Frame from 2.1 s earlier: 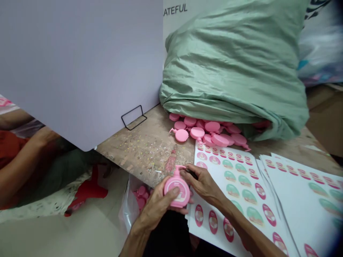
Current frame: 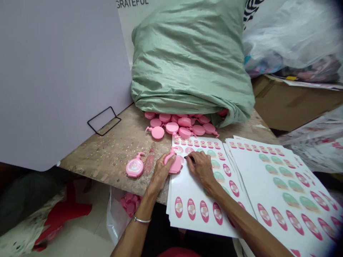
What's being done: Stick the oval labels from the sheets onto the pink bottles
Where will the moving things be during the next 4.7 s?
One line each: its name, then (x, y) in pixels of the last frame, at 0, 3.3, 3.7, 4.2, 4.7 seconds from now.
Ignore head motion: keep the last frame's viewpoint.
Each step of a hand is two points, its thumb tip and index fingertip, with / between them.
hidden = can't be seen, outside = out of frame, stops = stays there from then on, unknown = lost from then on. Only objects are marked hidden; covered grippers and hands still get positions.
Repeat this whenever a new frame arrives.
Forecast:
pink pump bottle: (174, 163) (157, 172) (152, 173) (151, 179) (113, 163)
small black blade tool: (190, 158) (175, 168) (166, 164) (175, 150) (159, 128)
pink oval label: (182, 159) (156, 172) (152, 172) (150, 178) (113, 162)
left hand: (177, 156)/(177, 154) (142, 159)/(152, 151) (154, 171)/(150, 156) (154, 180)/(152, 163) (112, 155)/(112, 158)
right hand: (189, 157)/(188, 159) (163, 167)/(163, 162) (165, 163)/(164, 157) (161, 154)/(166, 144) (155, 137)/(159, 126)

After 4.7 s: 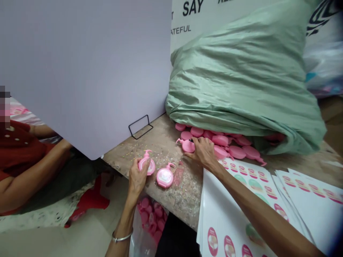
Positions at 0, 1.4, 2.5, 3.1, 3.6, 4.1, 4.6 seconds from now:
pink pump bottle: (189, 146) (197, 192) (220, 176) (221, 176) (220, 174) (222, 177) (217, 178)
small black blade tool: (192, 141) (249, 183) (242, 178) (241, 177) (243, 176) (253, 188) (244, 184)
pink oval label: (227, 174) (227, 174) (227, 174) (227, 174) (228, 173) (223, 177) (218, 177)
left hand: (148, 158)/(146, 161) (207, 187)/(198, 177) (227, 168)/(222, 167) (229, 168)/(224, 167) (225, 166)/(221, 166) (211, 160)/(225, 166) (206, 161)/(219, 165)
right hand: (187, 150)/(193, 139) (247, 181)/(247, 186) (240, 176)/(240, 179) (238, 175)/(239, 178) (235, 173)/(241, 176) (236, 177)/(230, 172) (230, 177)/(226, 172)

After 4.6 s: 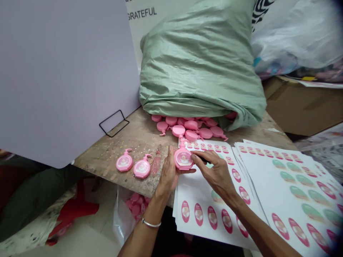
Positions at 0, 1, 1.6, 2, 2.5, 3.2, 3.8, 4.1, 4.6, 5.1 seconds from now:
pink pump bottle: (183, 159) (184, 159) (181, 160) (184, 160) (167, 182) (158, 165) stops
pink pump bottle: (191, 136) (191, 136) (191, 136) (191, 136) (191, 136) (193, 145) (183, 162) stops
small black blade tool: (203, 160) (202, 160) (211, 149) (222, 138) (195, 157) (199, 161) (205, 152) (195, 151) (195, 152) (199, 154)
pink oval label: (184, 158) (184, 158) (180, 158) (184, 159) (167, 181) (160, 171) (156, 165) stops
left hand: (172, 146)/(185, 148) (179, 147)/(187, 147) (187, 157)/(187, 152) (193, 166)/(189, 154) (167, 174)/(171, 172) (167, 156)/(170, 156) (187, 156)/(183, 154) (184, 152)/(181, 151) (182, 153)/(181, 152) (183, 155)/(182, 154)
right hand: (192, 156)/(190, 153) (191, 156)/(189, 151) (215, 143)/(214, 130) (215, 144)/(213, 124) (186, 157)/(188, 151) (200, 155)/(195, 147) (205, 151)/(204, 154) (195, 151)/(194, 152) (191, 151)/(195, 153) (187, 142)/(196, 147)

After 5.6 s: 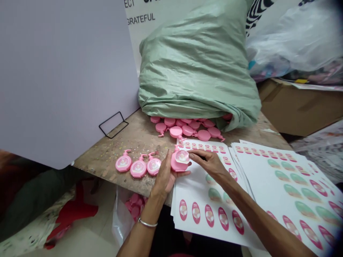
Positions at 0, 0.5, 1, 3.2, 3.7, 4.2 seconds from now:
pink pump bottle: (180, 161) (180, 165) (179, 165) (180, 168) (177, 168) (175, 169)
small black blade tool: (200, 157) (198, 161) (198, 161) (201, 157) (191, 153) (190, 155)
pink oval label: (182, 157) (180, 164) (179, 164) (180, 168) (178, 167) (176, 168)
right hand: (189, 156)/(186, 153) (187, 161)/(184, 156) (186, 161)/(184, 156) (186, 162)/(187, 151) (172, 164)/(185, 144) (174, 164)/(186, 146)

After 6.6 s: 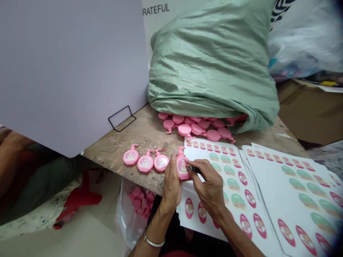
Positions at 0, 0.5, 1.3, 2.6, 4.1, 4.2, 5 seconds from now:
pink pump bottle: hidden (185, 169) hidden (186, 169) (192, 173) stops
small black blade tool: (195, 169) (200, 168) (222, 168) (222, 168) hidden hidden hidden
pink oval label: hidden (185, 169) (191, 169) (186, 168) (194, 173) stops
right hand: (191, 168)/(186, 162) (192, 166)/(190, 168) (197, 170)/(194, 161) (196, 169)/(191, 165) (195, 170)/(197, 171) stops

